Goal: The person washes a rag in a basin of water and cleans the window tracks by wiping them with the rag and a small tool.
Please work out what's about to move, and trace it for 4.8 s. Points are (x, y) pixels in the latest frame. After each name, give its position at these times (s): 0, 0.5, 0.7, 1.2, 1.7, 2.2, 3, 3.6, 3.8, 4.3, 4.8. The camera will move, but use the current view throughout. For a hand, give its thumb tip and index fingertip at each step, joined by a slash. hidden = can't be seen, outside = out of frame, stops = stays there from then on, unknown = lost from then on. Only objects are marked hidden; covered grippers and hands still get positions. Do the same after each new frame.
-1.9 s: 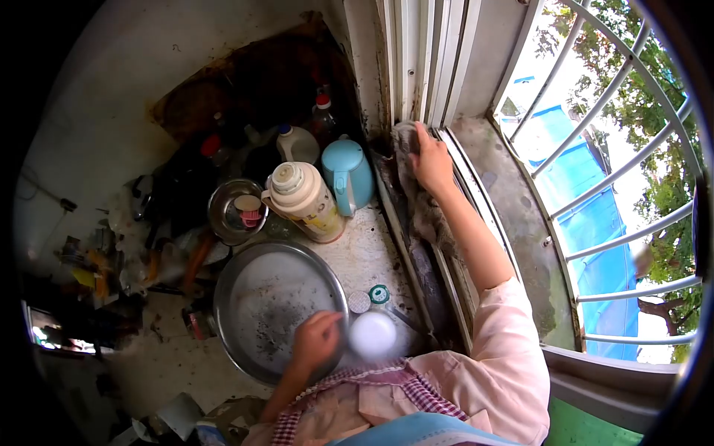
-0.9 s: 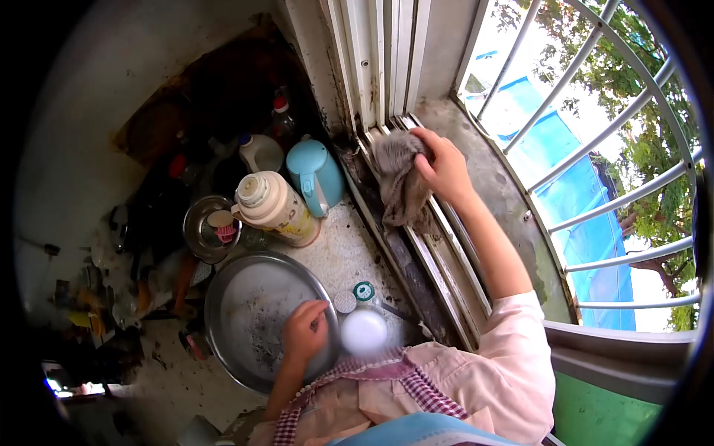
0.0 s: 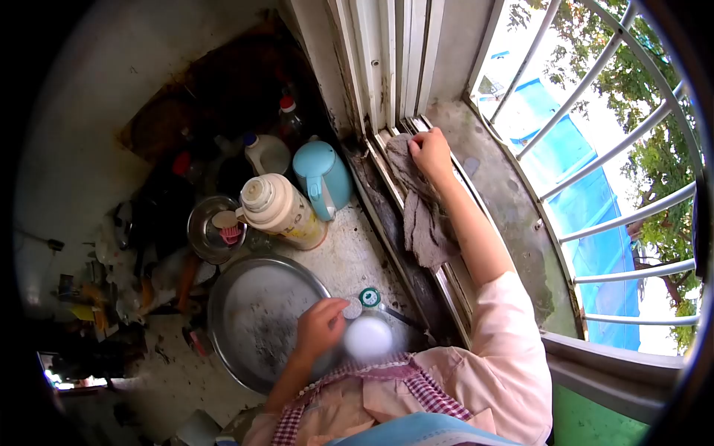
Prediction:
gray-brown rag: (423, 207) (415, 219) (416, 221) (414, 220) (398, 206) (411, 211) (393, 202) (426, 216) (395, 186) (397, 192) (463, 246)
small dark steel wool scrubber: (334, 322) hidden hidden hidden hidden hidden hidden hidden hidden hidden (369, 312)
left hand: (340, 315)/(346, 304) (338, 313)/(344, 302) (342, 313)/(348, 302) (334, 320)/(339, 310) (335, 321)/(341, 310) (333, 334)/(339, 322) (341, 325)/(346, 314) (350, 338)/(358, 326) (345, 335)/(352, 323) (338, 335)/(343, 325) (381, 308)/(391, 295)
right hand: (406, 143)/(413, 138) (387, 143)/(382, 130) (383, 143)/(383, 132) (387, 138)/(388, 138) (382, 129)/(386, 130) (394, 145)/(396, 145) (384, 131)/(383, 127) (420, 155)/(421, 146) (390, 111)/(389, 98) (389, 145)/(400, 140) (480, 226)/(469, 220)

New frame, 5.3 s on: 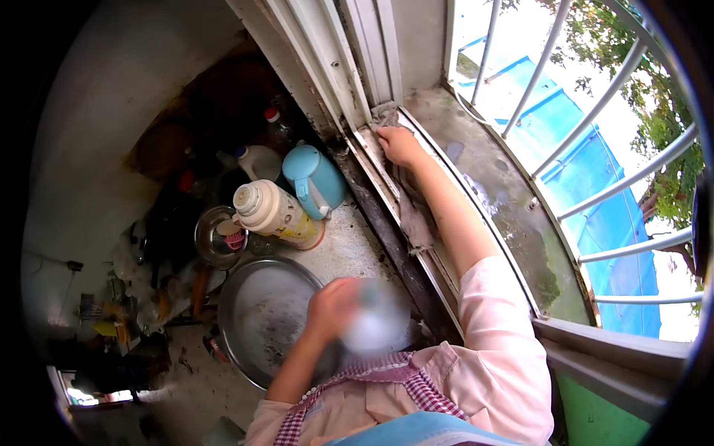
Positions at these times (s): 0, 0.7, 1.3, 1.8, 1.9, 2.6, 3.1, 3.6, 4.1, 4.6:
gray-brown rag: (411, 206) (443, 247) (462, 244) (475, 274) (472, 278) (431, 218) (450, 232) (420, 175) (403, 157) (455, 241)
small dark steel wool scrubber: (339, 313) (327, 329) (345, 304) (405, 279) (404, 281) (306, 302) (283, 333) (312, 321) (323, 308) (309, 320)
left hand: (352, 299)/(360, 285) (335, 322)/(343, 313) (354, 300)/(362, 288) (413, 273)/(426, 261) (413, 274)/(427, 262) (315, 295)/(320, 282) (292, 327)/(296, 317) (317, 316)/(322, 304) (329, 302)/(335, 290) unknown
right hand: (381, 138)/(381, 133) (434, 242)/(453, 237) (442, 255)/(461, 239) (470, 276)/(485, 266) (473, 268)/(486, 262) (434, 156)/(447, 135) (470, 295)/(477, 294) (397, 198)/(419, 185) (400, 182)/(413, 171) (399, 324)/(397, 321)

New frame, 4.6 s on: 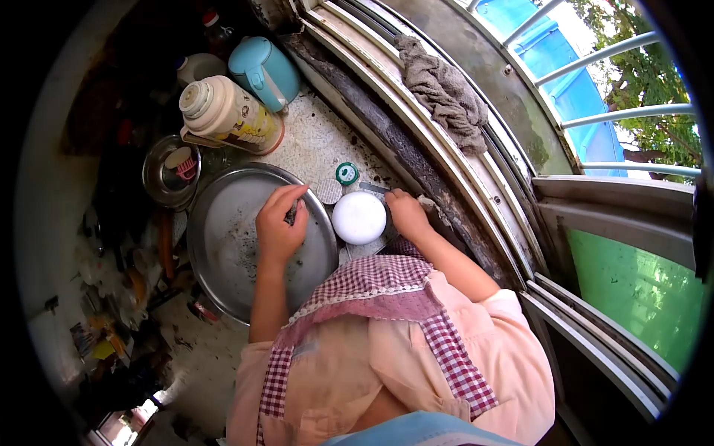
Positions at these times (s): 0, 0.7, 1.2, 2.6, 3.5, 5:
gray-brown rag: (443, 95) (443, 95) (401, 49) (374, 14) (379, 41) (366, 32)
small flat metal scraper tool: (377, 190) hidden hidden hidden hidden outside
small dark steel wool scrubber: (300, 207) (282, 235) (292, 215) (268, 216) (277, 232) (291, 218)
right hand: (394, 203)/(390, 200) (446, 186)/(447, 178) (419, 60)/(420, 62) (336, 0)/(340, 2) (384, 31)/(386, 33) (357, 1)/(363, 5)

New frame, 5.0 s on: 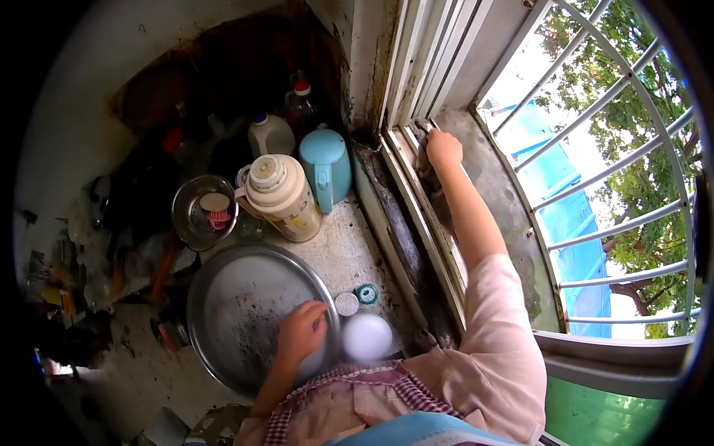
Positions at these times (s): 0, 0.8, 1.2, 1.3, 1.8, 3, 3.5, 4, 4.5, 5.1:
left hand: (322, 319)/(326, 306) (307, 313)/(311, 301) (307, 313)/(312, 301) (307, 314)/(311, 303) (319, 311)/(324, 299) (312, 322)/(317, 310) (311, 320)/(315, 308) (308, 308)/(312, 297) (320, 309)/(324, 297) (322, 323)/(327, 311)

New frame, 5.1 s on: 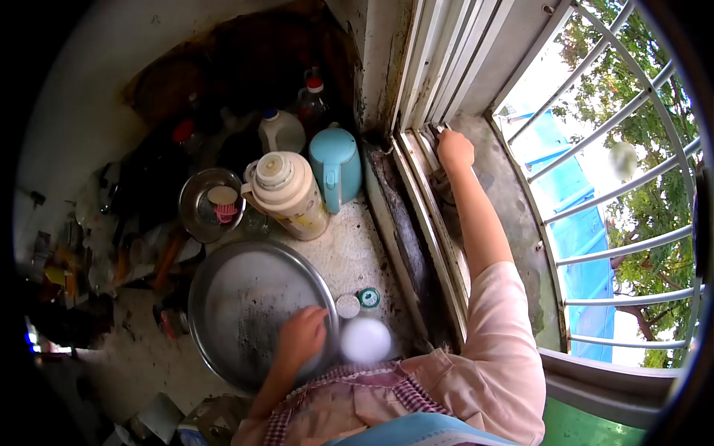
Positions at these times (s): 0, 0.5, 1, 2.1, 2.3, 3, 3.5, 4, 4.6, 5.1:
gray-brown rag: (443, 192) (439, 193) (443, 191) (449, 207) (447, 200) (464, 230) (446, 189) (446, 191) (445, 187) (447, 192)
small flat metal scraper tool: (436, 130) (433, 134) (430, 131) (441, 147) (435, 139) (466, 193) (436, 129) (439, 141) (446, 154) (447, 158)
left hand: (321, 325)/(326, 313) (319, 331)/(324, 319) (319, 329)/(324, 317) (324, 342)/(330, 329) (321, 346)/(325, 334) (313, 344)/(318, 333) (320, 337)/(324, 325) (315, 330)/(319, 319) (322, 327)/(327, 316) (342, 336)/(348, 326)
right hand: (441, 137)/(446, 141) (440, 151)/(436, 135) (436, 138)/(435, 137) (447, 156)/(445, 153) (441, 146)/(440, 146) (478, 210)/(467, 195) (442, 138)/(437, 131) (454, 162)/(441, 143) (463, 173)/(452, 159) (459, 174)/(453, 170)

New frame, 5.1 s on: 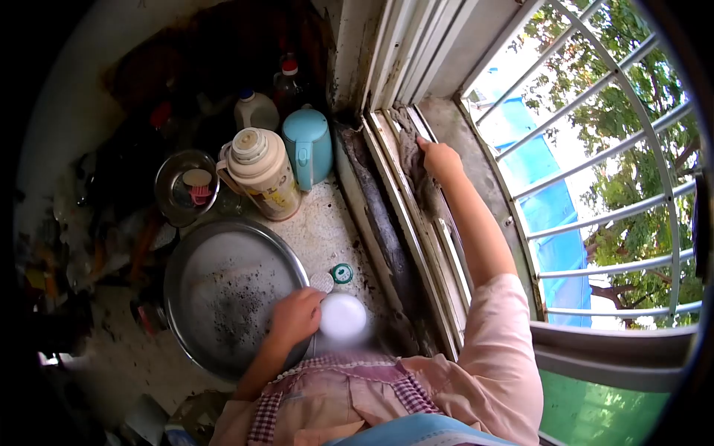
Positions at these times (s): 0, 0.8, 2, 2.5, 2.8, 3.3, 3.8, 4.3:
gray-brown rag: (416, 167) (418, 166) (474, 247) (538, 327) (466, 270) (458, 257) (445, 235) (452, 250)
small flat metal scraper tool: (415, 135) (412, 124) (482, 366) (522, 353) (492, 274) (472, 247) (465, 230) (474, 251)
left hand: (317, 309)/(323, 298) (301, 303)/(306, 291) (478, 244)/(473, 232) (561, 284)/(563, 276) (460, 214)/(460, 210) (454, 219)/(454, 207) (439, 198)/(439, 199) (452, 204)/(446, 198)
right hand: (427, 149)/(421, 146) (421, 132)/(419, 133) (476, 377)/(479, 367) (514, 362)/(521, 350) (494, 298)/(496, 286) (479, 264)/(477, 264) (471, 247)/(468, 242) (482, 270)/(481, 260)

